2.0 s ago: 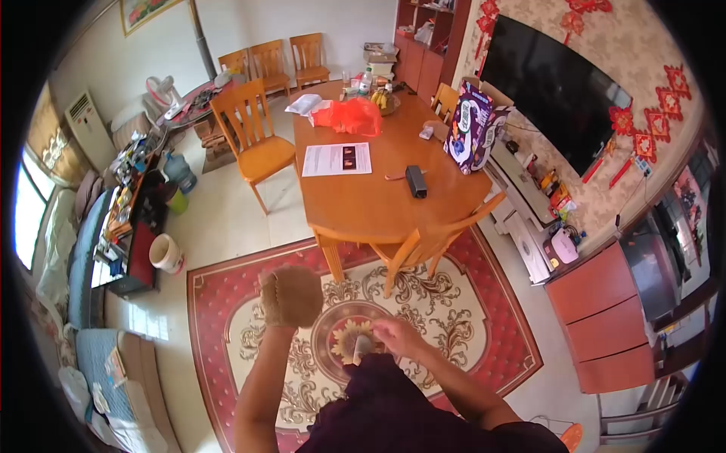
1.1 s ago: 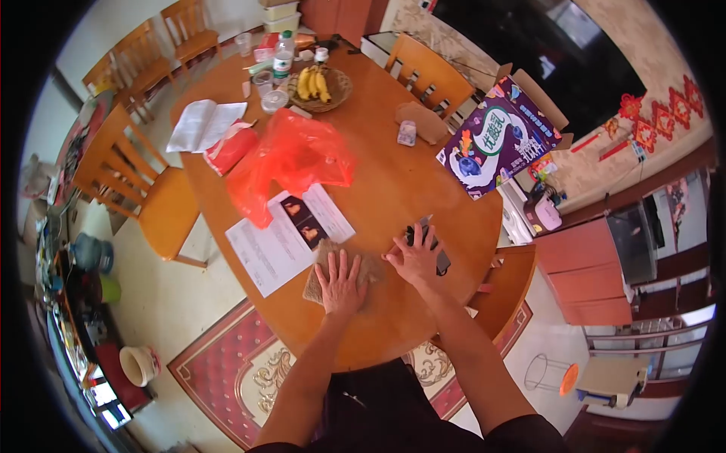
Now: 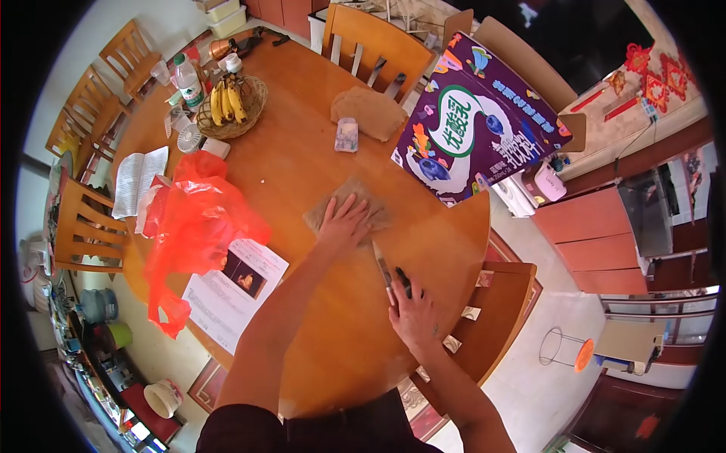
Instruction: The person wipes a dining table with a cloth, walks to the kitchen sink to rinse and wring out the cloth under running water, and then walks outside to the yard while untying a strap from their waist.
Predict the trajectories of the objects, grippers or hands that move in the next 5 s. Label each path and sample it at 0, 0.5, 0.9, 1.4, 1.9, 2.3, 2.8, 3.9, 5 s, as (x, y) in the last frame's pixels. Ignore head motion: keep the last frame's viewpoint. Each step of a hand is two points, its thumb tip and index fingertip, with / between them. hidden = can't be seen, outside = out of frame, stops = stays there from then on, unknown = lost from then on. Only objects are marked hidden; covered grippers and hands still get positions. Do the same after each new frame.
brown wiping cloth: (346, 214) (349, 285) (431, 292) (451, 276) (302, 391) (298, 394) (282, 395) (185, 303) (327, 180)
black rectangular box with cord: (406, 293) (420, 311) (479, 336) (502, 353) (422, 309) (417, 300) (410, 290) stops
knife with pink handle: (385, 275) (409, 275) (495, 299) (526, 319) (421, 270) (410, 266) (397, 261) stops
printed sheet with dark photos: (233, 293) (233, 293) (233, 293) (233, 293) (233, 293) (233, 293) (295, 280) (329, 270) (329, 270)
green picture card: hidden (261, 271) (261, 271) (261, 271) (261, 271) (261, 271) hidden (258, 279) (331, 294)
small pale blue packet: (347, 135) (347, 135) (347, 135) (347, 135) (347, 135) (347, 135) (347, 135) (347, 135) (369, 150)
left hand: (368, 229)/(365, 208) (374, 296)/(375, 271) (440, 307)/(454, 291) (463, 303)/(471, 288) (324, 408)/(325, 393) (318, 412)/(320, 394) (304, 409)/(297, 391) (219, 296)/(202, 272) (348, 196)/(349, 173)
right hand: (396, 309)/(398, 283) (414, 303)/(422, 279) (490, 327)/(497, 304) (521, 344)/(523, 320) (419, 297)/(425, 279) (361, 287)/(361, 263) (296, 305)/(300, 277) (269, 309)/(258, 286) (324, 330)/(329, 303)

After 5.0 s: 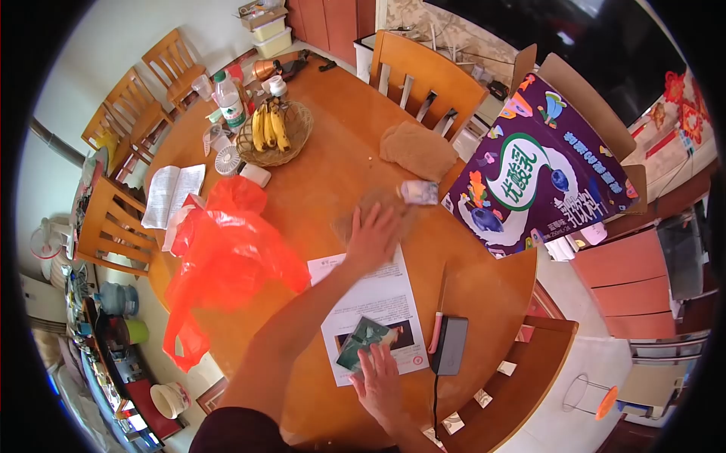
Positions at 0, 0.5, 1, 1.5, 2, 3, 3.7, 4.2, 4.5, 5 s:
brown wiping cloth: (372, 222) (337, 183) (295, 403) (222, 325) (189, 301) (165, 250) (170, 259) (170, 247) (180, 176) (185, 152)
red plastic bag: (230, 255) (230, 255) (230, 255) (251, 262) (270, 250) stops
opened red and white tissue pack: (184, 226) (184, 226) (184, 226) (184, 226) (188, 227) (203, 273) stops
open booklet: (172, 195) (172, 195) (172, 195) (172, 195) (172, 195) (172, 195) (173, 181) (114, 187) (201, 240) (149, 179)
left hand: (393, 241)/(396, 216) (357, 183)/(340, 162) (310, 421)/(313, 397) (236, 342)/(227, 319) (199, 322)/(194, 296) (166, 270)/(171, 244) (170, 273)/(177, 255) (172, 264)/(176, 239) (185, 182)/(186, 161) (187, 164)/(194, 145)
right hand: (353, 378)/(362, 353) (354, 376)/(364, 353) (354, 376)/(360, 357) (274, 363)/(276, 349) (185, 239)/(199, 239) (153, 312)/(156, 316) (157, 208)/(162, 195) (89, 275)/(107, 268) (211, 286)/(226, 285) (179, 144)/(189, 127)

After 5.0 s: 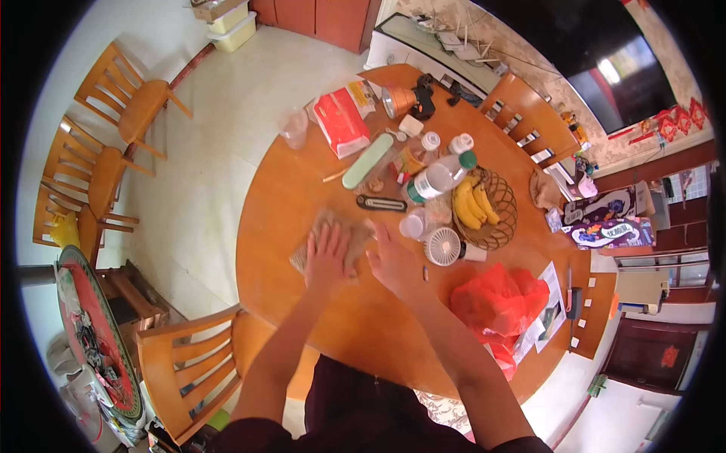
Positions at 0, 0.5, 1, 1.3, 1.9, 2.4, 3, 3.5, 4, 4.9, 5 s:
brown wiping cloth: (330, 247) (348, 233) (340, 219) (313, 231) (315, 200) (279, 257) (293, 215) (256, 267) (336, 188) (419, 324) (430, 314)
opened red and white tissue pack: (500, 358) (500, 358) (500, 358) (500, 358) (500, 358) (500, 358) (500, 358) (500, 358) (500, 358) (500, 358) (485, 360)
black and silver nutcracker tool: (381, 204) (380, 204) (384, 203) (396, 214) stops
small pink comb: (374, 229) (394, 254) (410, 275) (410, 275) (410, 275) (410, 275) (410, 275) (410, 275) (410, 275) (410, 275) (424, 262)
blue pen: (425, 275) (425, 275) (425, 275) (425, 275) (425, 275) (425, 275) (425, 275) (425, 275) (425, 275) (440, 292) (445, 282)
thin wooden stick: (335, 176) (335, 176) (335, 176) (323, 160) (365, 162) (363, 168) (363, 168) (363, 168) (363, 168) hidden hidden
left hand: (351, 264)/(346, 233) (368, 251)/(372, 222) (363, 233)/(357, 201) (331, 240)/(319, 211) (334, 213)/(332, 186) (299, 264)/(280, 237) (317, 220)/(295, 199) (274, 270)/(246, 253) (355, 197)/(348, 171) (429, 334)/(435, 315) (441, 325)/(450, 305)
right hand: (368, 254)/(376, 222) (379, 223)/(386, 210) (390, 217)/(391, 201) (328, 182)/(326, 158) (353, 199)/(353, 187) (437, 144)/(430, 131) (444, 117)/(450, 104) (491, 227)/(492, 217) (490, 319)/(492, 312) (480, 376)/(479, 368) (486, 367)/(483, 358)

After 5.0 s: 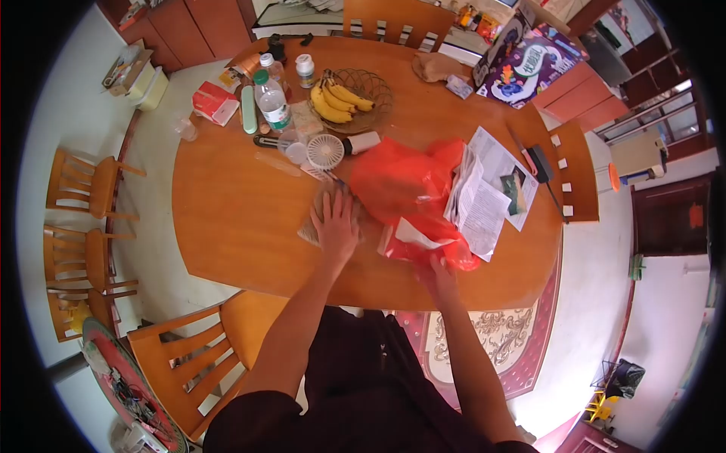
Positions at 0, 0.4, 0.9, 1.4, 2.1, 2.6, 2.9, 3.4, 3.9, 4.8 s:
brown wiping cloth: (334, 215) (366, 277) (374, 293) (337, 262) (300, 278) (497, 302) (534, 291) (568, 257) (629, 231) (606, 116)
opened red and white tissue pack: (417, 243) (417, 215) (424, 227) stops
left hand: (354, 224)/(348, 198) (386, 284)/(378, 263) (383, 306)/(392, 287) (346, 279)/(347, 255) (319, 291)/(301, 271) (498, 318)/(508, 298) (534, 307)/(547, 291) (575, 264)/(577, 252) (637, 239)/(636, 228) (554, 37)/(546, 48)
right hand: (433, 256)/(432, 249) (430, 230)/(431, 217) (458, 298)/(453, 292) (435, 307)/(430, 304) (417, 318)/(413, 314) (514, 358)/(511, 354) (537, 364)/(534, 361) (585, 300)/(581, 298) (623, 238)/(618, 237) (603, 116)/(603, 115)

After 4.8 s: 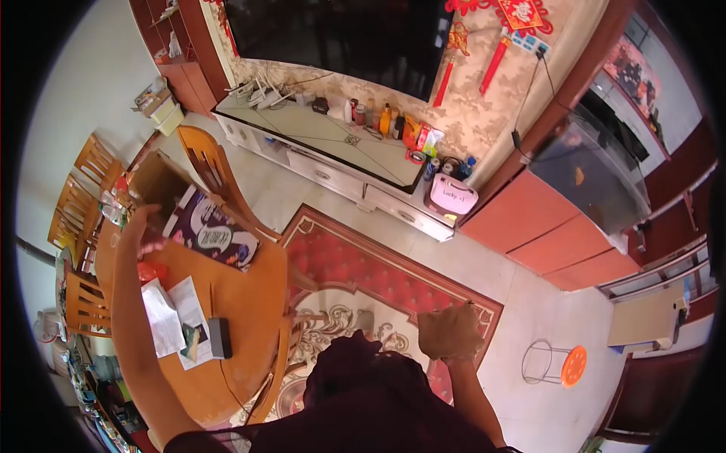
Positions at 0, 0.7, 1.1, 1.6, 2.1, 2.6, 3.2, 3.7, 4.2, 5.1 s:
brown wiping cloth: (450, 331) (451, 202) (484, 167) (426, 157) (290, 109) (179, 121) (176, 203) (164, 199) (155, 252) (162, 178)
purple yogurt drink carton: (204, 223) (345, 127) (394, 142) (415, 127) hidden hidden hidden hidden hidden hidden
tan fluffy towel: (198, 211) (198, 211) (198, 211) (198, 211) (198, 211) (196, 206) (220, 243) stops
small pale blue packet: (192, 235) (192, 235) (192, 235) (192, 235) (192, 235) (192, 235) (192, 235) (195, 244) (199, 250) (199, 248)
left hand: (152, 203)/(155, 219) (318, 85)/(319, 92) (404, 144)/(405, 149) (413, 140)/(397, 146) (214, 163)/(214, 168) (184, 216)/(182, 217) (221, 215)/(215, 228) (197, 231)/(186, 236) (201, 239)/(190, 246) (152, 215)/(159, 222)
right hand: (435, 330)/(441, 326) (440, 197)/(443, 200) (478, 169)/(478, 171) (419, 150)/(415, 155) (293, 93)/(283, 106) (175, 107)/(170, 122) (181, 208)/(172, 209) (166, 203)/(157, 209) (156, 264)/(149, 265) (171, 173)/(164, 184)

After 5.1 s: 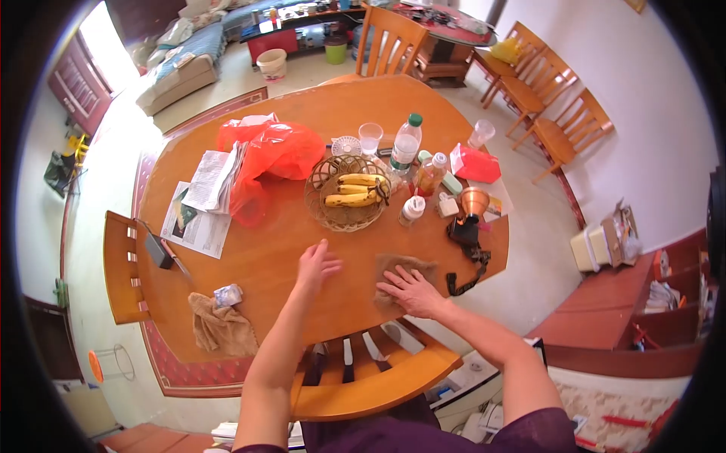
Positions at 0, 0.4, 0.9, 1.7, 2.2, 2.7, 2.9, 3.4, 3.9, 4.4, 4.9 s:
brown wiping cloth: (404, 281) (391, 254) (355, 201) (439, 287) (549, 247) (503, 230) (491, 228) (512, 230) (467, 197) (476, 231) (508, 244)
wicker basket of bananas: (348, 193) (329, 205) (281, 209) stops
small white-capped jar: (413, 210) (413, 210) (413, 210) (412, 211) (394, 204) (397, 196) stops
copper headlamp with black strap: (470, 216) (470, 216) (470, 216) (470, 216) (470, 216) (465, 221) (443, 218) (425, 219) (425, 219) (424, 210) (426, 206)
pink lighter: hidden hidden hidden (498, 211) (498, 211) (498, 211) (498, 211) (498, 211) (443, 187) (440, 182) (440, 182)
left hand: (325, 242)/(325, 245) (319, 240)/(317, 230) (280, 245)/(281, 238) (422, 220)/(402, 203) (410, 212)/(381, 207) (464, 243)/(454, 215) (442, 237)/(435, 206) (479, 245)/(483, 229) (467, 220)/(462, 203) (435, 250)/(430, 225) (423, 259)/(421, 236)
right hand: (400, 301)/(383, 282) (375, 264)/(375, 240) (327, 200)/(329, 184) (446, 281)/(439, 270) (560, 233)/(551, 227) (515, 220)/(503, 218) (502, 218)/(490, 214) (523, 245)/(516, 234) (457, 221)/(453, 203) (474, 270)/(467, 255) (500, 261)/(500, 247)

